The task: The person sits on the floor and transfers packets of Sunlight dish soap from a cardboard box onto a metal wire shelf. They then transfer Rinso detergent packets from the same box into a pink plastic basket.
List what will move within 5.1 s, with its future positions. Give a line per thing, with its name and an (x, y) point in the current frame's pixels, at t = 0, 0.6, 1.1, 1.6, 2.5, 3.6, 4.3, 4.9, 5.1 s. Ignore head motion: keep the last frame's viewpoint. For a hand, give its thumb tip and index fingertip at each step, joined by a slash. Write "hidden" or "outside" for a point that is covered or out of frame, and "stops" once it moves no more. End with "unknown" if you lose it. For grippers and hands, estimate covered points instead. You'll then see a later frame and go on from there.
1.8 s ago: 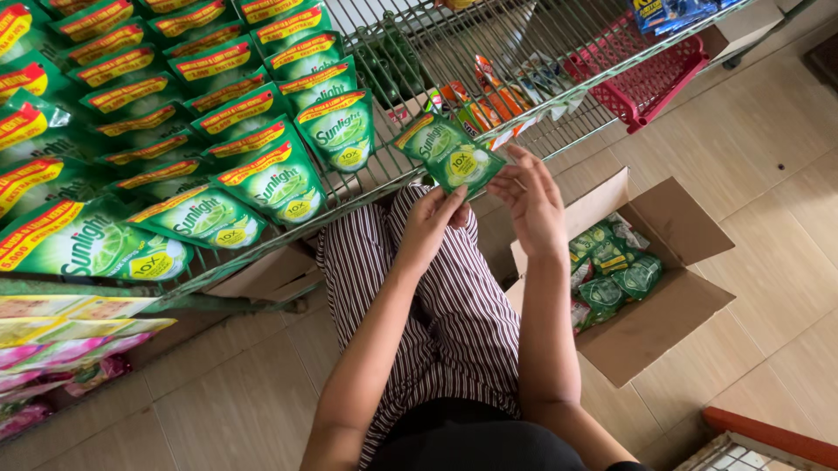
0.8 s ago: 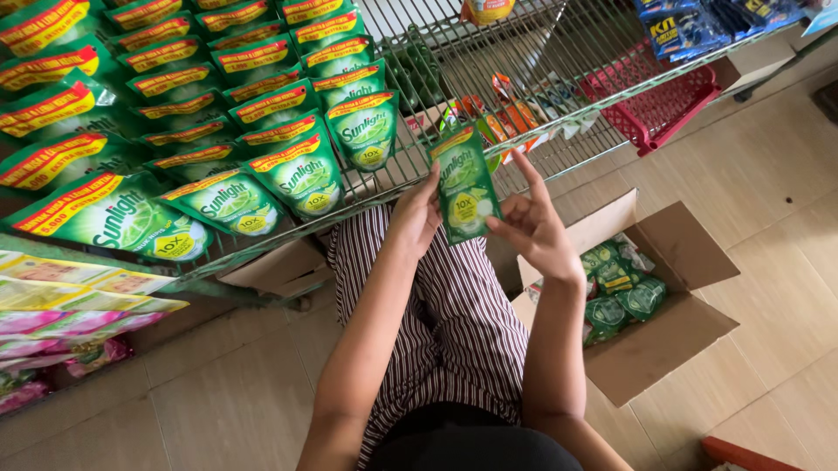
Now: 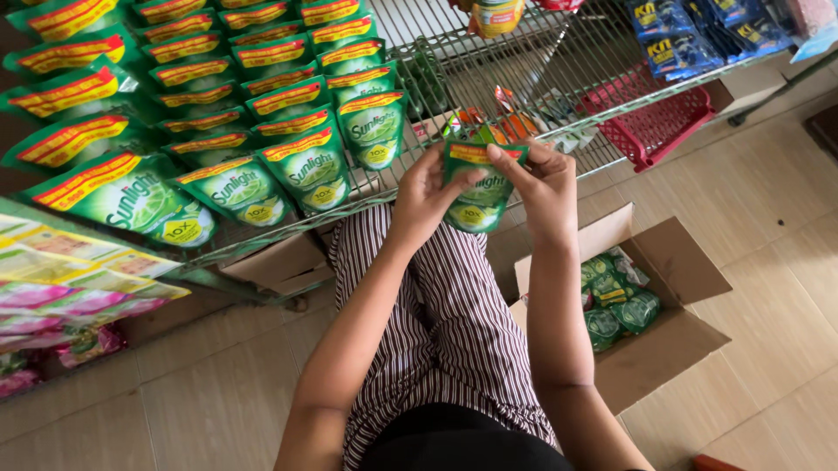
green Sunlight dish soap pouch: (479, 183) (439, 173) (414, 157) (395, 150) (378, 150) stops
green Sunlight dish soap pouch: hidden hidden hidden hidden hidden (698, 247) (716, 235) (719, 205) (742, 195)
left hand: (473, 178)/(468, 149) (427, 145)/(425, 140) (395, 142)/(394, 133) (378, 136)/(358, 136) (446, 179)/(442, 168) (629, 236)/(671, 206) (641, 224)/(677, 188) (619, 252)/(669, 207) (618, 258)/(666, 219)
right hand: (494, 152)/(495, 159) (457, 150)/(461, 135) (418, 174)/(417, 160) (396, 179)/(411, 169) (431, 180)/(433, 148) (608, 262)/(640, 250) (647, 268)/(677, 241) (650, 265)/(660, 256) (648, 258)/(657, 243)

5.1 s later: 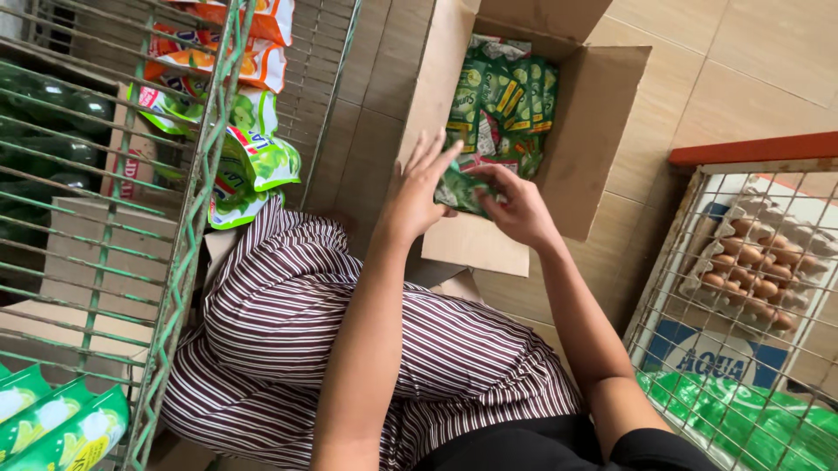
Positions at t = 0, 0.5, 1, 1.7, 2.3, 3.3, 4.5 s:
green Sunlight dish soap pouch: (463, 187) (458, 171) (409, 136) (381, 118) (345, 129) (368, 90) (356, 273)
green Sunlight dish soap pouch: hidden hidden hidden hidden (432, 133) (384, 104) (368, 300)
green Sunlight dish soap pouch: hidden hidden hidden hidden hidden (502, 116) (499, 162)
open cardboard box: (511, 128) (511, 128) (494, 130) (479, 150) stops
left hand: (456, 217)/(461, 143) (452, 164)/(449, 155) (404, 119)/(404, 122) (373, 111)/(374, 110) (336, 114)/(343, 107) (374, 100)/(384, 102) (367, 153)/(386, 142)
right hand: (480, 195)/(474, 174) (499, 160)/(495, 155) (533, 167)/(563, 134) (503, 169)/(515, 138) (441, 162)/(442, 149) (486, 125)/(500, 103) (520, 173)/(511, 175)

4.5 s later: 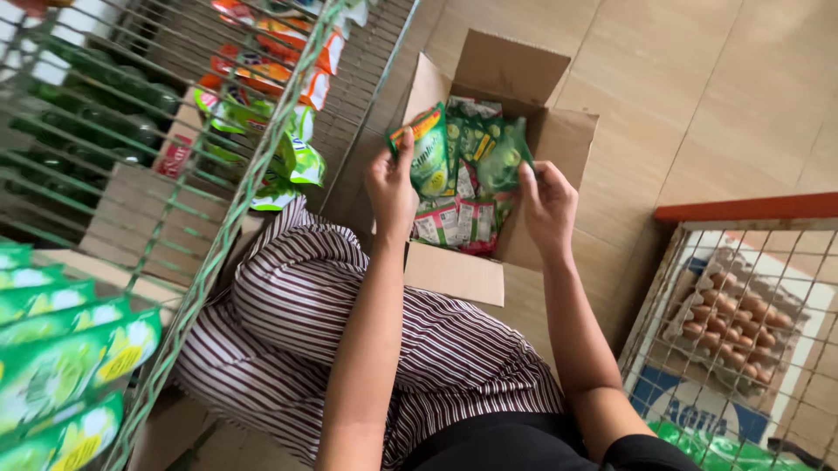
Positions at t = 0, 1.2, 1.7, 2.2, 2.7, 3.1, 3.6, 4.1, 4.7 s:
green Sunlight dish soap pouch: (420, 148) outside outside outside stops
green Sunlight dish soap pouch: (428, 157) outside outside outside stops
green Sunlight dish soap pouch: (504, 160) outside outside outside outside outside outside outside outside
left hand: (407, 138)/(420, 136) outside outside (247, 17)/outside (221, 101)/(229, 86) (190, 86)/(189, 75) (183, 93)/(181, 82) (182, 102)/(175, 87) (105, 65)/(11, 16)
right hand: (519, 168)/(513, 172) (333, 2)/outside (371, 18)/outside outside (284, 11)/(274, 20) (287, 83)/(281, 88) (290, 80)/(290, 85) (248, 56)/(256, 78) outside

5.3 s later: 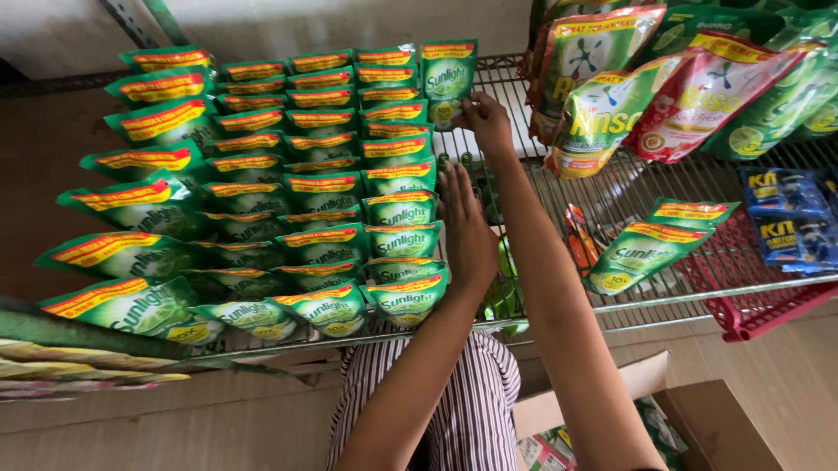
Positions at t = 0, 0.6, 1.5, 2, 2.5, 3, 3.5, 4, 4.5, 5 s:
green Sunlight dish soap pouch: (642, 255) (642, 255) (638, 274) (613, 313) (593, 330) (619, 397) (588, 402) (573, 256) (474, 111) (444, 96)
green Sunlight dish soap pouch: (448, 82) (420, 120) stops
left hand: (479, 205)/(460, 168) (481, 211)/(459, 171) (567, 280)/(563, 238) (544, 308)/(547, 283) (522, 298)/(525, 286) (525, 311)/(528, 300) (543, 290)/(547, 282) (508, 245)/(499, 212) (474, 218)/(458, 186) (471, 216)/(461, 179)
right hand: (466, 103)/(462, 102) (481, 133)/(489, 100) (634, 263)/(633, 264) (592, 318)/(603, 300) (589, 326)/(585, 326) (607, 338)/(594, 339) (602, 334)/(588, 328) (581, 239)/(579, 233) (495, 125)/(493, 122) (466, 117)/(463, 113)

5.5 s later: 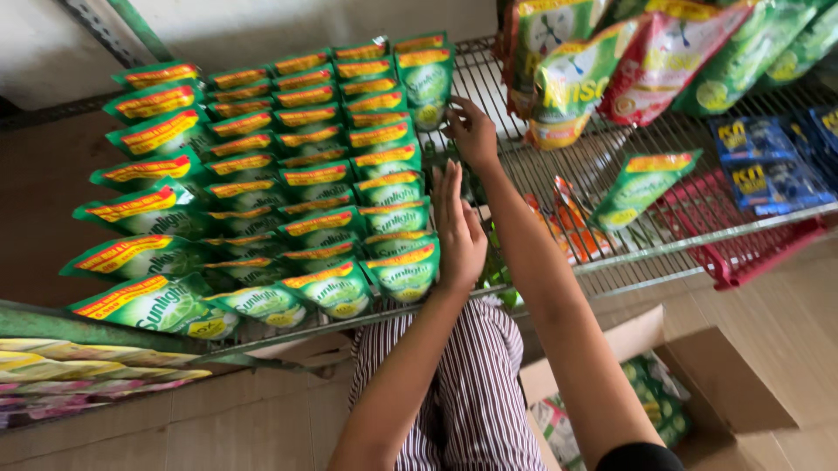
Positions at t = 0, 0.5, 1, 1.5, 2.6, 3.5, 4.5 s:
green Sunlight dish soap pouch: (642, 188) (642, 188) (630, 184) (573, 200) (576, 210) (560, 212) (438, 99)
left hand: (463, 206)/(454, 168) (482, 216)/(472, 183) (514, 231)/(496, 199) (528, 232)/(533, 216) (515, 222)/(515, 225) (512, 224)/(509, 226) (466, 208)/(459, 179)
right hand: (449, 114)/(449, 99) (624, 205)/(630, 189) (623, 212)/(624, 203) (582, 228)/(575, 215) (553, 254)/(557, 260) (572, 235)/(560, 232) (460, 113)/(454, 113)

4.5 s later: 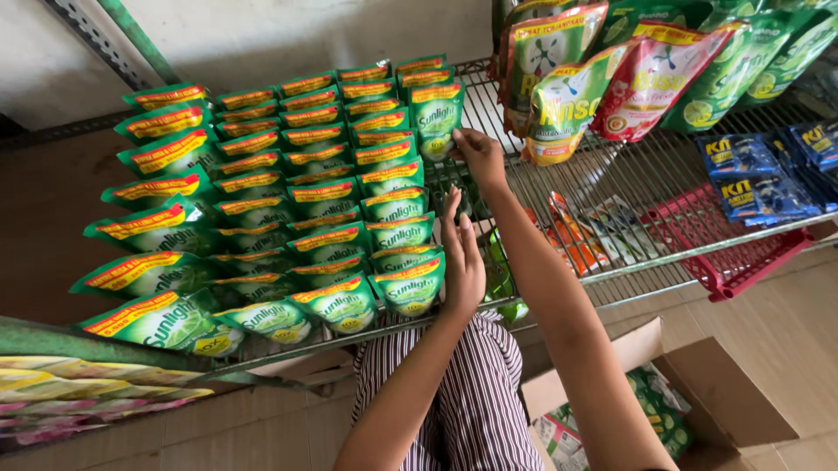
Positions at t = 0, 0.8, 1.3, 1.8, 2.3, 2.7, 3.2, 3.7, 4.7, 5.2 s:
green Sunlight dish soap pouch: (436, 120) (418, 117) (431, 125) stops
bunch of green Sunlight pouches: hidden hidden hidden hidden hidden (671, 332) (679, 358) (677, 295) (654, 321) (605, 190)
bunch of green Sunlight pouches: hidden hidden hidden (730, 338) (730, 338) (730, 338) (730, 338) (707, 320) (704, 365) (739, 132)
left hand: (467, 220)/(459, 193) (462, 218)/(451, 192) (505, 245)/(496, 216) (655, 341)/(682, 317) (691, 318)/(703, 305) (665, 323)/(671, 305) (677, 359)/(664, 343) (678, 297)/(657, 290) (653, 319)/(634, 302) (596, 178)/(580, 181)
right hand: (457, 132)/(451, 133) (445, 129)/(439, 127) (578, 234)/(589, 212) (647, 370)/(671, 362) (650, 323)/(657, 334) (680, 344)/(689, 341) (734, 364)/(754, 354) (705, 329)/(737, 341) (728, 380)/(724, 378) (772, 173)/(756, 165)

